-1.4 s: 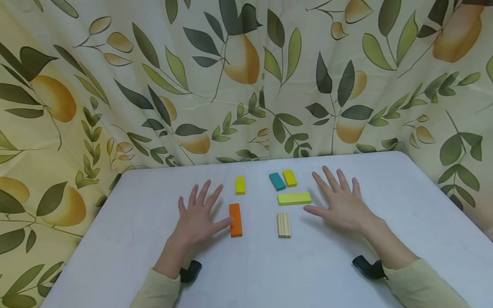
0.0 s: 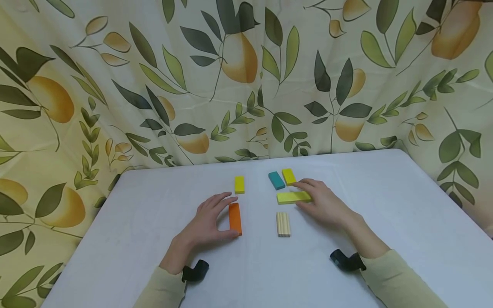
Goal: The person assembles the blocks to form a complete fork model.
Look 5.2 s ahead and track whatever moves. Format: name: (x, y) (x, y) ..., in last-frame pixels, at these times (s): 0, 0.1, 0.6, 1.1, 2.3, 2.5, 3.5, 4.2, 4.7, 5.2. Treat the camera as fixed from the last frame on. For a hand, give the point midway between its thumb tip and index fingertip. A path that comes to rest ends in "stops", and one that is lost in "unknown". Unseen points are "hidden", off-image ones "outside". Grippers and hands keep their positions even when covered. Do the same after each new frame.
long orange block: (235, 219) (235, 219) (235, 220) (236, 219) (248, 216) (250, 216) (260, 216) (266, 216) stops
long lime-yellow block: (293, 198) (293, 198) (294, 198) (294, 198) (286, 193) (285, 191) (280, 189) (275, 188) stops
left hand: (247, 214) (247, 216) (247, 220) (247, 221) (260, 216) (262, 216) (273, 217) (278, 216) unknown
right hand: (303, 194) (304, 195) (307, 196) (308, 196) (301, 191) (299, 190) (294, 187) (290, 187) (287, 190) (287, 190)

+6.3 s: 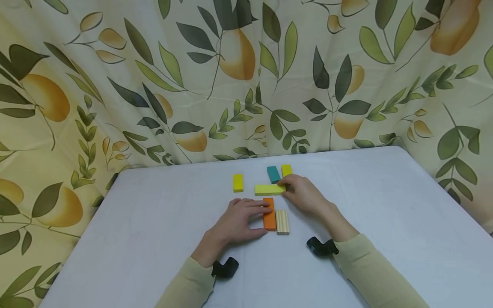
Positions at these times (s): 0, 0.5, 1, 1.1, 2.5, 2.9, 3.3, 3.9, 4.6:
right hand: (289, 189) (288, 191) (288, 191) (288, 191) (289, 190) (289, 190) (289, 198) (287, 215) (288, 225)

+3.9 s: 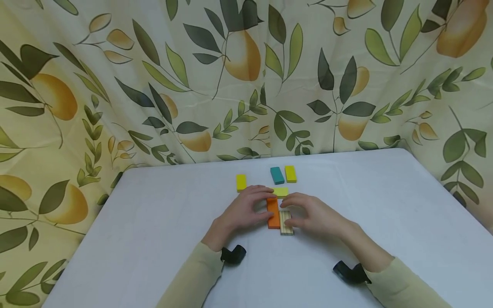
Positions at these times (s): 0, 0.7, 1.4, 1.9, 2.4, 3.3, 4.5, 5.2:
striped natural wood block: (286, 222) (286, 222) (286, 223) (286, 223) (287, 221) (287, 216) (280, 227) (275, 237)
right hand: (291, 215) (292, 225) (292, 226) (293, 226) (293, 224) (294, 220) (287, 230) (284, 241)

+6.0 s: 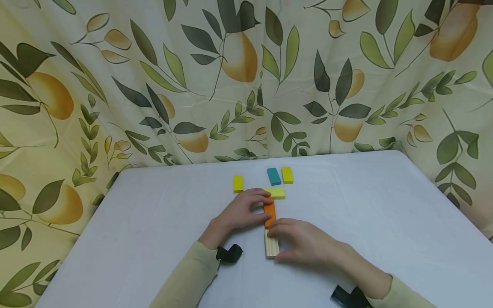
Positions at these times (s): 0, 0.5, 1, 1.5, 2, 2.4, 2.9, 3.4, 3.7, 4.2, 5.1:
right hand: (280, 248) (280, 249) (280, 247) (280, 246) (281, 244) (280, 243) (280, 243) (280, 243) (280, 243) (279, 242) (287, 219)

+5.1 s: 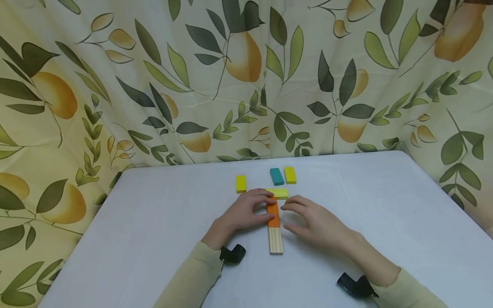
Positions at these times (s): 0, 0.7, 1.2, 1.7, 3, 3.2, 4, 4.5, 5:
right hand: (290, 219) (293, 200) (296, 190) (296, 182) (298, 176) stops

